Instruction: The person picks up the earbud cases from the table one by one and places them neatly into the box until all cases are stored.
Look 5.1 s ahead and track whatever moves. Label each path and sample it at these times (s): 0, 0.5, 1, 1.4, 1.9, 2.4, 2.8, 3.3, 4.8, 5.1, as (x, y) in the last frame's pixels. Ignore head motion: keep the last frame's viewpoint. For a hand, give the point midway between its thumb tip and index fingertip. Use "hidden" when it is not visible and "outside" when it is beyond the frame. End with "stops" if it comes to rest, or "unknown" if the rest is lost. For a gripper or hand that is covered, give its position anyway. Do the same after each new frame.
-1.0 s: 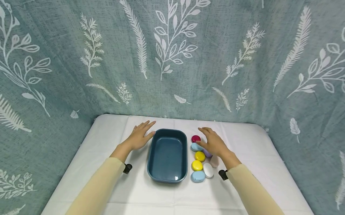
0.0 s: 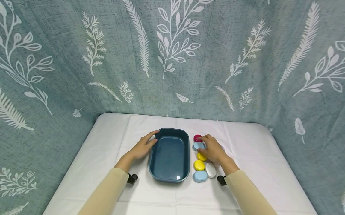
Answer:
light blue oval earbud case: (199, 146) (199, 146) (199, 146) (199, 145) (198, 144) (195, 145) (191, 147) (186, 151) (177, 166) (176, 168)
right hand: (201, 143) (200, 144) (199, 144) (199, 143) (199, 142) (195, 143) (192, 146) (186, 149) (177, 165) (176, 166)

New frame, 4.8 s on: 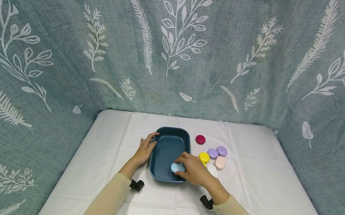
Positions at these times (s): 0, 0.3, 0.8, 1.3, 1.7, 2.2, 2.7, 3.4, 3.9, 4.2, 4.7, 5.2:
right hand: (178, 166) (178, 167) (178, 169) (178, 170) (176, 169) (177, 166) (182, 163) (195, 162) (206, 163) (209, 165) (211, 166) (212, 169)

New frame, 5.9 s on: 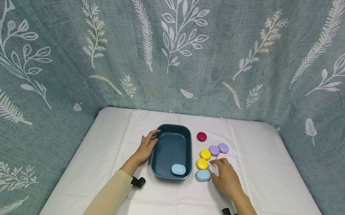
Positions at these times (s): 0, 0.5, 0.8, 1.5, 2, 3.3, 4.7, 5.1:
white oval earbud case: (215, 169) (214, 166) (211, 163) (199, 158) (188, 157) (165, 164) (162, 167) (162, 167)
right hand: (213, 165) (213, 161) (210, 159) (199, 154) (187, 154) (166, 161) (163, 164) (163, 164)

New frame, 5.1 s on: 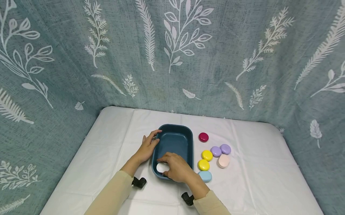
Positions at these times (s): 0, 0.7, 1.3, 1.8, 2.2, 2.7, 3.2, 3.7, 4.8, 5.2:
light blue oval earbud case: (205, 176) (205, 176) (205, 176) (205, 176) (205, 176) (205, 176) (205, 176) (205, 177) (204, 173) (205, 169)
right hand: (165, 164) (168, 164) (178, 161) (187, 161) (195, 163) (204, 170) (206, 174) (205, 175) (205, 170) (205, 165)

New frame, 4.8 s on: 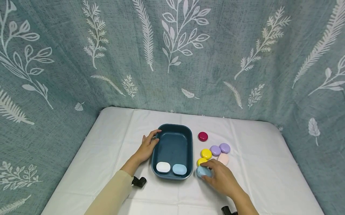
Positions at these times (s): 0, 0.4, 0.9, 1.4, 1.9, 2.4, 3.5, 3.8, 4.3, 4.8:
light blue oval earbud case: (204, 172) (204, 168) (203, 159) (197, 155) (190, 152) (187, 152) (182, 156) stops
right hand: (204, 169) (204, 164) (203, 157) (198, 153) (191, 150) (187, 150) (182, 154) stops

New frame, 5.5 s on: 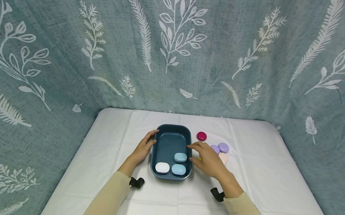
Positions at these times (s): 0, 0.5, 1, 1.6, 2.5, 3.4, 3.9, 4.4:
pale pink oval earbud case: (223, 159) (223, 159) (223, 159) (219, 161) (204, 148) (187, 142) (181, 143) (179, 145)
right hand: (192, 151) (209, 154) (218, 158) (218, 158) (203, 146) (187, 140) (181, 141) (179, 144)

